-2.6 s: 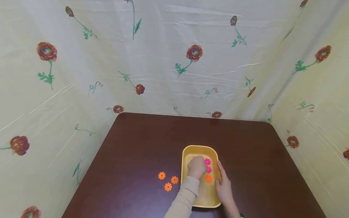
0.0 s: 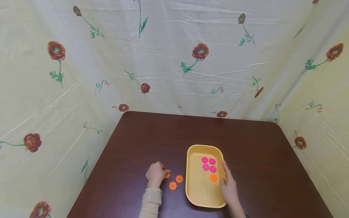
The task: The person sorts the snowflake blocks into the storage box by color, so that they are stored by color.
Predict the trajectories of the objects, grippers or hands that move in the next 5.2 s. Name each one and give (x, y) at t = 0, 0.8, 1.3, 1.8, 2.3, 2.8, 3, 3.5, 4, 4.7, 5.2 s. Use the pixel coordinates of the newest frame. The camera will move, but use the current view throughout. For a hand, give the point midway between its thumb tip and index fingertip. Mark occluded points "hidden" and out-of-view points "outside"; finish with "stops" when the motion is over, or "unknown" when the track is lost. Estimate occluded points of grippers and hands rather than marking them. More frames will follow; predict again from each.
orange snowflake block: (167, 175) (167, 173) (168, 171) (176, 160) (190, 154) (203, 155) (206, 158) (208, 169) (207, 176) stops
left hand: (161, 170) (162, 173) (163, 168) (170, 156) (182, 150) (195, 152) (198, 154) (201, 165) (199, 169) (199, 169) (200, 165)

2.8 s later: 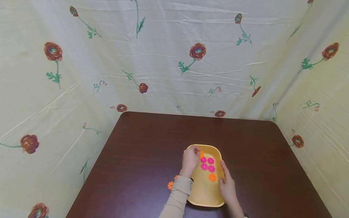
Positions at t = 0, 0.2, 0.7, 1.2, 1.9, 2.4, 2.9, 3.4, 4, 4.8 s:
orange snowflake block: (201, 155) (205, 158) (207, 169) (206, 175) stops
left hand: (194, 151) (197, 154) (199, 164) (198, 168) (198, 168) (199, 165) (189, 156) (176, 162) (173, 174) (172, 176)

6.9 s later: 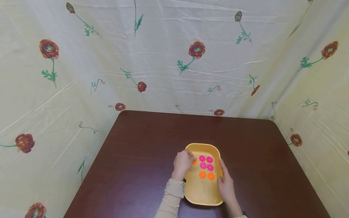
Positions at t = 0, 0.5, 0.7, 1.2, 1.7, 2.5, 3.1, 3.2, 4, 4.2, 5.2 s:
orange snowflake block: (194, 162) (207, 175) (211, 178) (212, 185) stops
left hand: (189, 158) (202, 170) (205, 174) (207, 180) (207, 181) (207, 172) (193, 161) (189, 160) (170, 170) (169, 174) (167, 183)

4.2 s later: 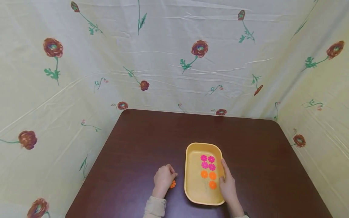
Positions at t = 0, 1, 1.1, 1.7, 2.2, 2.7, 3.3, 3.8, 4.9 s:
orange snowflake block: (173, 184) (172, 182) (172, 182) (173, 181) (173, 172) (182, 164) (195, 160) (208, 166) hidden
left hand: (170, 173) (168, 183) (168, 183) (166, 179) (167, 168) (175, 160) (189, 155) (201, 161) unknown

